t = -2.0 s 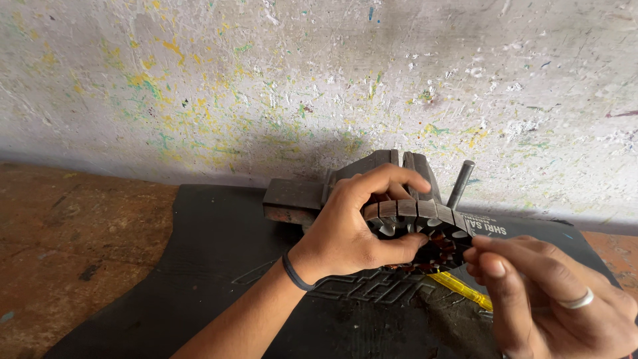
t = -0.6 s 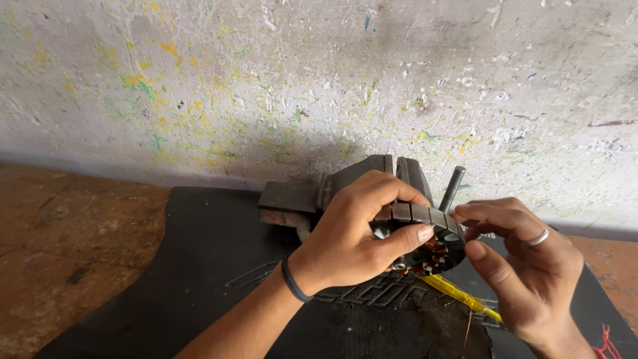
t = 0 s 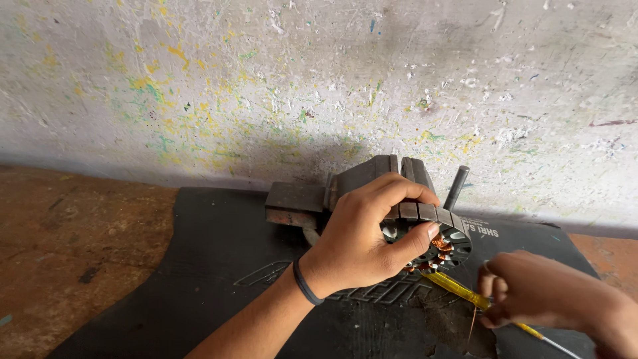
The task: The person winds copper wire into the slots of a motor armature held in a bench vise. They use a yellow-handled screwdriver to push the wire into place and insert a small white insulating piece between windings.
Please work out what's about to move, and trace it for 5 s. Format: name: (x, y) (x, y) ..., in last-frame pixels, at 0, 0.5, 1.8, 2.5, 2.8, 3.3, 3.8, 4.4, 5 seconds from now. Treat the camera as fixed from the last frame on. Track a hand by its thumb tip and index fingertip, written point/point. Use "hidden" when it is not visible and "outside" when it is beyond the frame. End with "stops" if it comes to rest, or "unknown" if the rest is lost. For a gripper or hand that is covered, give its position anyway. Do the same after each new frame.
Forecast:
left hand: (433, 227)/(433, 205) (430, 229)/(434, 195) (420, 229)/(416, 196) (418, 231)/(424, 197) (423, 227)/(423, 187) (433, 222)/(412, 195) (424, 227)/(411, 193) (426, 231)/(416, 202) (456, 116)/(441, 149)
right hand: (487, 313)/(490, 301) (490, 212)/(483, 198) (431, 237)/(427, 209) (455, 235)/(447, 204) (510, 213)/(498, 189) (459, 206)/(423, 193) (430, 190)/(419, 192) (438, 193)/(431, 187) (476, 113)/(490, 90)

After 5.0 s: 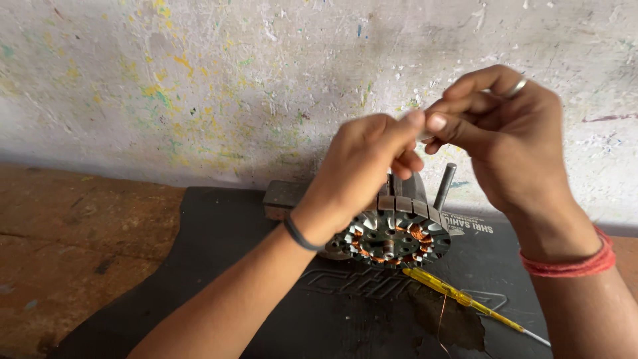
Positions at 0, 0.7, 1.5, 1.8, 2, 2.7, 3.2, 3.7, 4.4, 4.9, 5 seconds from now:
small white insulating piece: (424, 134) (424, 119) (419, 132) (419, 131) (414, 137) (414, 139) hidden hidden hidden hidden hidden
left hand: (415, 121)/(409, 151) (414, 121)/(418, 117) (414, 127)/(414, 127) (415, 125)/(417, 123) (409, 129)/(412, 121) (410, 130)/(410, 128) (402, 144)/(401, 147) (409, 155)/(397, 162) (404, 137)/(407, 138) (403, 142)/(392, 150) (401, 133)/(398, 139)
right hand: (437, 118)/(448, 97) (440, 132)/(436, 114) (432, 130)/(429, 121) (431, 126)/(424, 123) (422, 136)/(421, 126) (423, 135)/(422, 127) (416, 149)/(418, 141) (417, 161)/(424, 151) (418, 138)/(417, 128) (424, 141)/(429, 132) (433, 136)/(436, 128)

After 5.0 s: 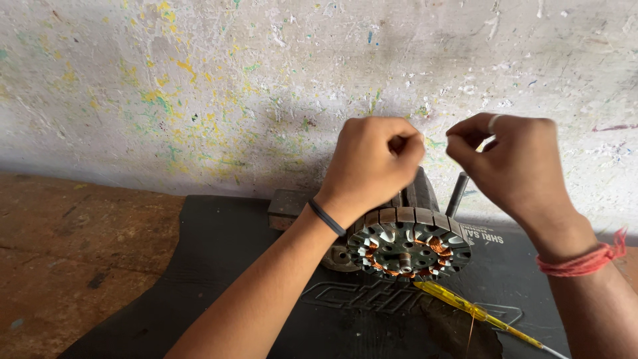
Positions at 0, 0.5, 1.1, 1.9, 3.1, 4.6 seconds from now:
small white insulating piece: hidden (432, 123) (430, 149) (417, 129) (424, 130) (429, 126)
left hand: (419, 138)/(415, 144) (422, 134)/(422, 122) (424, 138)/(426, 136) (418, 130)/(415, 141) (429, 140)/(424, 98) (434, 140)/(428, 144)
right hand: (450, 141)/(454, 132) (443, 130)/(440, 125) (438, 142)/(432, 142) (458, 133)/(456, 128) (445, 136)/(439, 125) (445, 129)/(447, 123)

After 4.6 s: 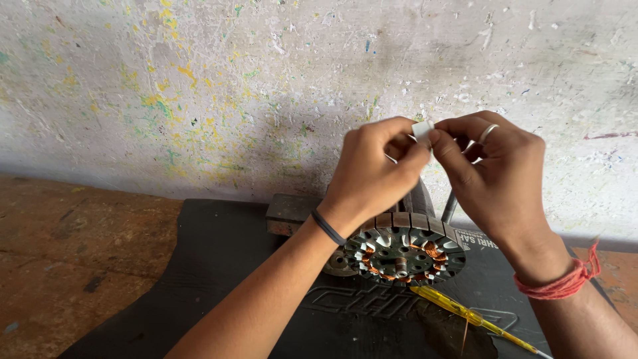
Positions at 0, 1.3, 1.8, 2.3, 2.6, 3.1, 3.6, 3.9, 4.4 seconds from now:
small white insulating piece: (422, 132) (344, 205) (395, 195) (407, 195) (409, 202) (415, 190) (415, 185) (405, 186) (404, 188)
left hand: (427, 145)/(421, 149) (334, 206)/(333, 202) (391, 191)/(398, 184) (407, 193)/(414, 180) (410, 204)/(408, 181) (412, 197)/(417, 179) (413, 189)/(415, 176) (405, 180)/(404, 179) (404, 188)/(399, 179)
right hand: (437, 135)/(439, 129) (514, 202)/(509, 208) (454, 217)/(458, 214) (435, 218)/(438, 206) (418, 211)/(420, 209) (425, 203)/(427, 192) (423, 202)/(426, 195) (467, 285)/(466, 276) (475, 321)/(465, 303)

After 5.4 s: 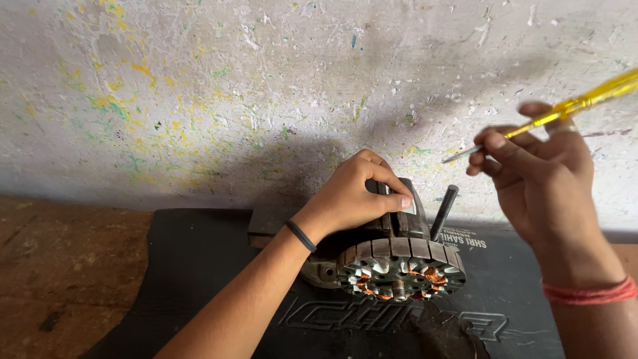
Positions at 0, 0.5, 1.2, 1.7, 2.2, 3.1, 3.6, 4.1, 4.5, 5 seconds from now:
yellow-handled screwdriver: (560, 112) (499, 103) (490, 116) (536, 141) (521, 139) (494, 126) (482, 122) (483, 129) (479, 135) (476, 137)
left hand: (406, 206)/(408, 195) (409, 201)/(407, 189) (412, 189)/(403, 182) (407, 192)/(410, 186) (406, 190)/(411, 183) (401, 186)/(408, 182) (403, 191)/(405, 181) stops
right hand: (506, 136)/(513, 114) (445, 150)/(443, 147) (430, 179)/(428, 177) (446, 178)/(436, 173) (434, 183)/(431, 181) (427, 179)/(426, 174) (425, 177)/(424, 172) (428, 179)/(423, 175) (426, 181)/(424, 177) (431, 187)/(422, 181)

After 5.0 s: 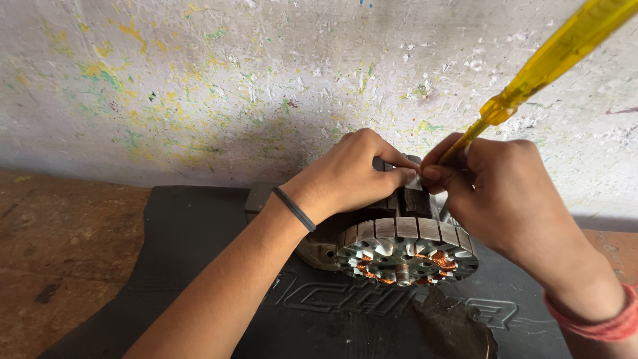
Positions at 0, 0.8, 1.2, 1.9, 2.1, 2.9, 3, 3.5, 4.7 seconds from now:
yellow-handled screwdriver: (497, 110) (501, 106) (512, 103) (503, 107) (496, 102) (515, 98) (509, 99) (502, 90) (511, 86)
left hand: (408, 177)/(412, 168) (408, 182)/(414, 173) (404, 184)/(412, 178) (409, 182)/(412, 177) (410, 180)/(413, 172) (410, 179)/(417, 173) (410, 180)/(417, 173) (412, 180)/(418, 173) (413, 187)/(400, 153)
right hand: (441, 171)/(430, 165) (438, 169)/(438, 169) (445, 172)/(440, 169) (437, 174)/(435, 174) (433, 176)/(434, 178) (440, 168)/(436, 166) (443, 169)/(437, 166) (438, 169)/(438, 169) (441, 164)/(436, 162)

